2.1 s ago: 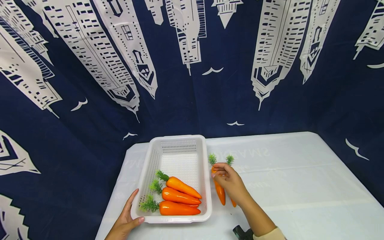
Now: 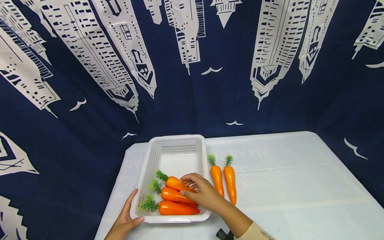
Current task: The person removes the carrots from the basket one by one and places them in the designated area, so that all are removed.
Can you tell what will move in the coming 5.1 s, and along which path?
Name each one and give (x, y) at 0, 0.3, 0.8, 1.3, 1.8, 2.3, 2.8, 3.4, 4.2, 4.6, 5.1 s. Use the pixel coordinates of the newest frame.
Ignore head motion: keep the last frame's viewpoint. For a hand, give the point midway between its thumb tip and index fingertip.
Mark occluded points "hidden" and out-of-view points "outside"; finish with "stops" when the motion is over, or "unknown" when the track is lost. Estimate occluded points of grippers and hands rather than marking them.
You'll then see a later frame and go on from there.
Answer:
right hand: (185, 186) (180, 188) (175, 192) (174, 194) (174, 195) (172, 200) (172, 205) (173, 196) (176, 188) (178, 185) (180, 185)

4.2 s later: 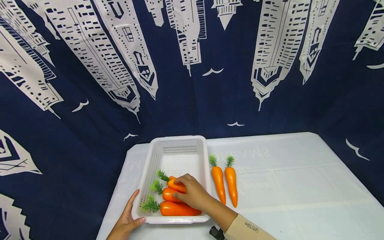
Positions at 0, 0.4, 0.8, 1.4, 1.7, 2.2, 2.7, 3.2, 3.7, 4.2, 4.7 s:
light orange toy carrot with broad leaves: (179, 187) (180, 186) (180, 185) (180, 186) (180, 187) (180, 187) (181, 185) (182, 183) (182, 181) (181, 180) (179, 179)
right hand: (178, 189) (179, 186) (182, 186) (184, 186) (185, 186) (185, 185) (185, 184) (184, 181) (185, 179) (185, 175) (184, 174)

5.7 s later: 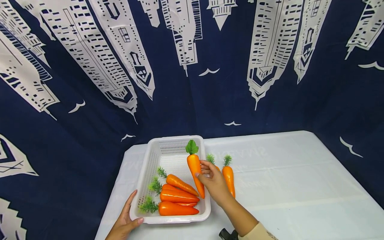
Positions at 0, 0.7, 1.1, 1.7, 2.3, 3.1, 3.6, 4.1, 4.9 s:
light orange toy carrot with broad leaves: (196, 172) (215, 168) (224, 169) (232, 173) (236, 178) (235, 181) (235, 185) stops
right hand: (201, 167) (220, 163) (230, 165) (241, 169) (245, 174) (243, 175) (247, 174) (244, 168) (235, 165)

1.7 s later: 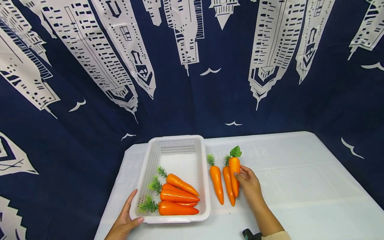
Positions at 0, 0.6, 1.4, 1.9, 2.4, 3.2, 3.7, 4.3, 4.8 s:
light orange toy carrot with broad leaves: (235, 174) (238, 178) stops
right hand: (242, 169) (245, 174) (244, 176) (248, 174) (245, 168) (236, 165) (228, 168) (222, 172) (215, 175)

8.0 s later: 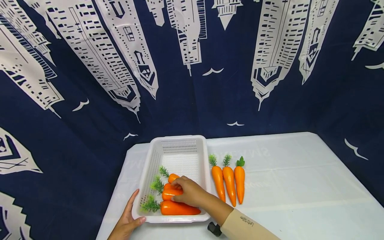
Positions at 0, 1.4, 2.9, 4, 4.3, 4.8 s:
dark orange toy carrot with feathery leaves: (175, 193) (175, 195) (175, 194) (174, 188) (174, 185) (176, 178)
right hand: (175, 193) (178, 195) (179, 194) (178, 187) (177, 184) (179, 177)

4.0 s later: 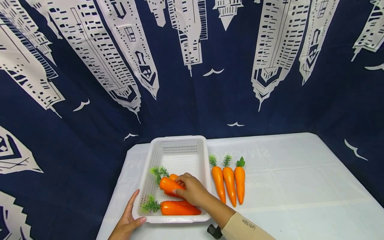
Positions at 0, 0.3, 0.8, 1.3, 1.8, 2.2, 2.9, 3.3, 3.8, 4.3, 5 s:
dark orange toy carrot with feathery leaves: (175, 188) (175, 185) (177, 178) (179, 175) (186, 170) (195, 168) (209, 166) (215, 167) (225, 170) (234, 173) (245, 176)
right hand: (178, 187) (177, 184) (180, 177) (182, 173) (190, 170) (199, 166) (214, 164) (219, 164) (229, 166) (239, 168) (251, 171)

